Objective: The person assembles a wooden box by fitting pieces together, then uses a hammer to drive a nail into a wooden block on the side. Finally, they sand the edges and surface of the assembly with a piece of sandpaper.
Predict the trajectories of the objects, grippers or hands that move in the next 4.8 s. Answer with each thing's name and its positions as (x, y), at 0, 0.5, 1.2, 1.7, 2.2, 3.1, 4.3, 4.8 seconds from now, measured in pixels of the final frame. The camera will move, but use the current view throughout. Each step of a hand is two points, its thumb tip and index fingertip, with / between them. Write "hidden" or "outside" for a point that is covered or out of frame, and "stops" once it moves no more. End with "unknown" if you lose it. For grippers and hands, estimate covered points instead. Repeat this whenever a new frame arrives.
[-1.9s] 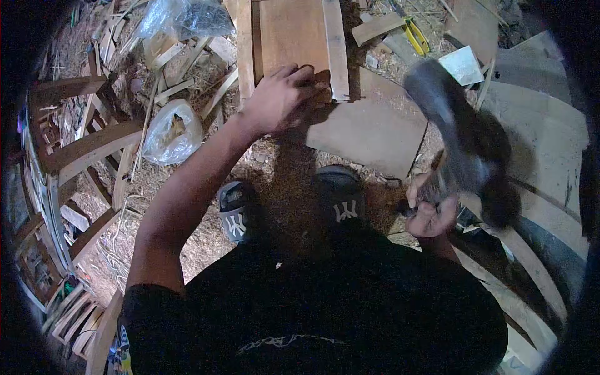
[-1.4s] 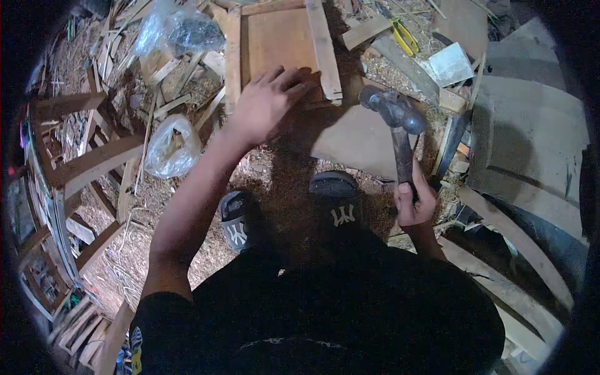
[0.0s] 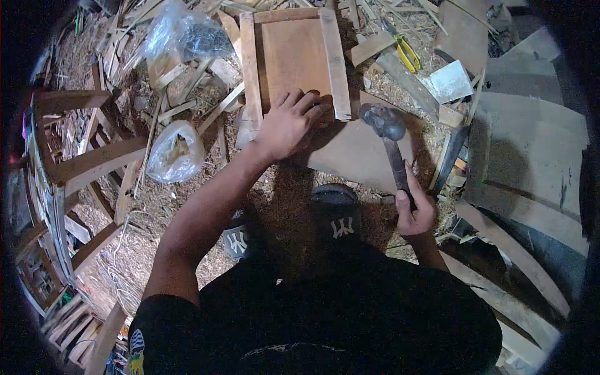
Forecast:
ball-peen hammer: (391, 145) (379, 146) (421, 171) (423, 145) (426, 141) (403, 151) (379, 137) (406, 138)
framed wooden panel: (294, 64) (294, 64) (294, 63) (303, 32) (246, 9) (297, 65) stops
left hand: (307, 125)/(323, 102) (308, 123)/(324, 103) (308, 126)/(323, 103) (306, 52)/(302, 43) (216, 1)/outside (310, 123)/(326, 100) (308, 121)/(325, 96) (312, 118)/(327, 91)
right hand: (403, 188)/(406, 162) (395, 187)/(399, 159) (403, 191)/(410, 163) (421, 188)/(427, 163) (423, 186)/(427, 161) (411, 195)/(420, 165) (392, 174)/(395, 148) (408, 172)/(412, 151)

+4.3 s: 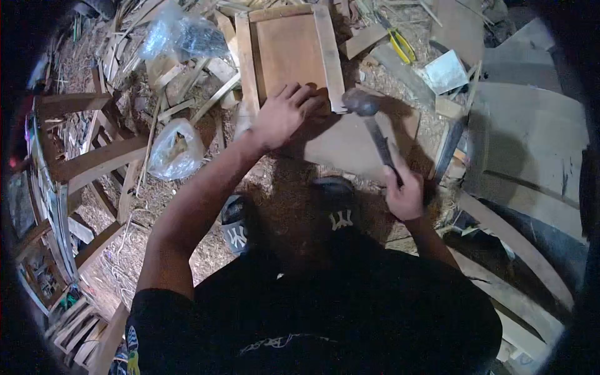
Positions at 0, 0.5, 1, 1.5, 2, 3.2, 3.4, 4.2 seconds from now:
ball-peen hammer: (372, 127) (401, 128) (396, 133) (390, 126) (407, 109) stops
framed wooden panel: (289, 59) (290, 56) (312, 27) (284, 8) outside (260, 52) (272, 47) (285, 50)
reddish-brown wooden block: (364, 40) (364, 40) (364, 40) (364, 40) (364, 40) (336, 99) (337, 102) (347, 93)
left hand: (304, 115)/(319, 89) (306, 111)/(320, 84) (343, 50)/(333, 29) (272, 16)/(261, 9) (272, 9)/outside (288, 95)/(314, 50) (301, 102)/(328, 60) (300, 115)/(275, 42)
right hand: (387, 163)/(390, 137) (404, 162)/(408, 141) (400, 167)/(403, 150) (400, 162)/(407, 140) (417, 93)/(419, 85) (330, 117)/(332, 94) (328, 108)/(329, 84) (330, 99)/(340, 79)

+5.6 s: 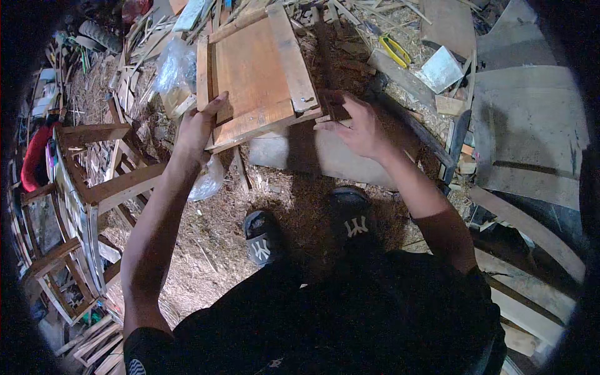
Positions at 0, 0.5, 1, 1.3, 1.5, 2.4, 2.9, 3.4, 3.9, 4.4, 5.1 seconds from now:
framed wooden panel: (255, 77) (263, 74) (260, 72) (261, 72) (262, 71) (262, 66) (260, 70) (255, 69) (246, 79) (249, 78) (254, 77)
reddish-brown wooden block: (325, 107) (338, 110) (339, 109) (340, 109) (341, 110) (344, 109) hidden hidden hidden hidden hidden
left hand: (224, 92)/(223, 97) (231, 90)/(228, 95) (230, 84)/(227, 92) (228, 85)/(226, 92) (233, 82)/(227, 91) (228, 80)/(225, 95) (228, 87)/(223, 96) (224, 85)/(221, 90) (216, 90)/(209, 100) (220, 91)/(211, 100) (221, 90)/(216, 94)

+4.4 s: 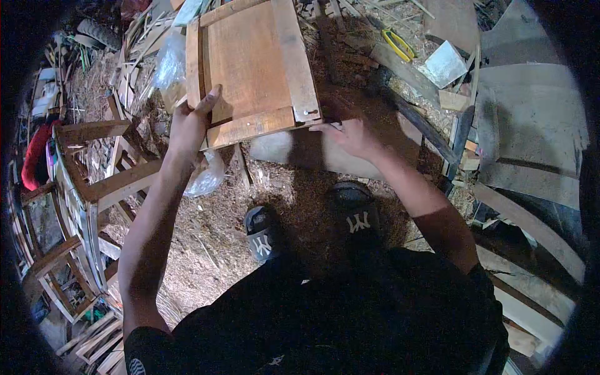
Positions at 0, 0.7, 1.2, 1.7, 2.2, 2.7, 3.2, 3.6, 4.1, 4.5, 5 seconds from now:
ball-peen hammer: (407, 112) (407, 112) (407, 112) (399, 102) (404, 127) (406, 107) (395, 105) (352, 126) (369, 116) (352, 129) (360, 112)
framed wooden panel: (249, 71) (255, 70) (252, 69) (252, 67) (259, 69) (243, 59) (245, 61) (247, 65) stops
right hand: (314, 124)/(322, 101) (315, 125)/(321, 99) (360, 120)/(365, 93) (413, 118)/(419, 103) (448, 179)/(434, 144) (455, 172)/(433, 131) (453, 170)/(430, 131) (435, 163)/(404, 130) (450, 165)/(416, 131) (433, 175)/(398, 139) (444, 170)/(413, 128)

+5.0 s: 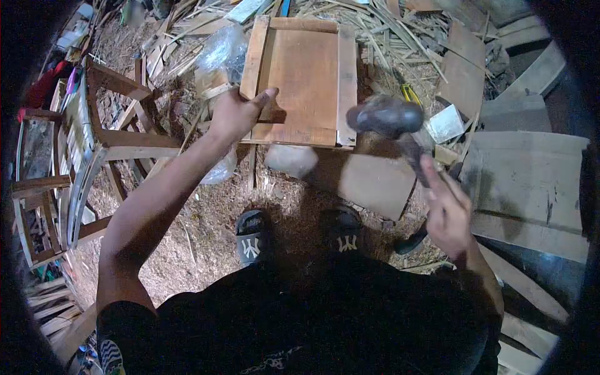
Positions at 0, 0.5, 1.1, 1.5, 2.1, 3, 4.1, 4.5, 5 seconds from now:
ball-peen hammer: (401, 139) (464, 128) (481, 171) (501, 136) (388, 150) hidden (402, 148) stops
framed wooden panel: (299, 82) (295, 82) (292, 84) (293, 83) (293, 82) (287, 44) (280, 30) (321, 69) (342, 71)
reddish-brown wooden block: hidden hidden hidden hidden hidden (346, 102) (327, 110) (326, 114) (325, 116)
left hand: (271, 91)/(260, 92) (270, 90)/(260, 92) (272, 90)/(260, 101) (268, 92)/(262, 100) (266, 91)/(259, 92) (258, 64)/(278, 73) (234, 31)/(228, 42) (276, 34)/(274, 40) (273, 38)/(279, 41)
right hand: (438, 195)/(425, 160) (459, 199)/(464, 170) (438, 197)/(435, 185) (456, 202)/(456, 185) (421, 193)/(409, 164) (358, 125)/(376, 75) (391, 27)/(386, 28) (389, 53)/(381, 55) (407, 78)/(400, 82)

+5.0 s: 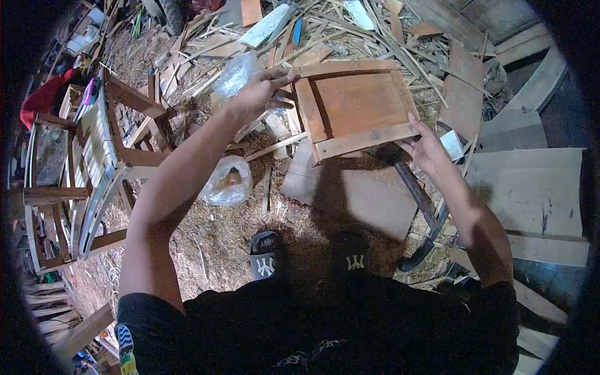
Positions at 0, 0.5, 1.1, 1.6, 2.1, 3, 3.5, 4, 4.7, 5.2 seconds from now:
framed wooden panel: (354, 106) (362, 95) (368, 96) (366, 96) (365, 94) (356, 90) (351, 90) (354, 98) (343, 128) (330, 148)
reddish-brown wooden block: (336, 146) (334, 146) (336, 141) (335, 140) (335, 140) hidden hidden hidden (391, 56) (367, 51)
left hand: (293, 72)/(297, 74) (243, 102)/(252, 102) (227, 106)/(234, 105) (221, 113)/(224, 115) (238, 115)/(240, 122) (329, 91)/(318, 104) (322, 81)/(321, 102) (319, 89)/(318, 108) (293, 80)/(281, 83) (268, 83)/(275, 83)
right hand: (412, 112)/(405, 114) (412, 96)/(410, 100) (411, 100)/(412, 101) (404, 89)/(406, 87) (380, 118)/(378, 97) (360, 86)/(381, 76) (360, 86)/(382, 83) (359, 95)/(379, 89) (386, 87)/(378, 103) (369, 93)/(373, 79)

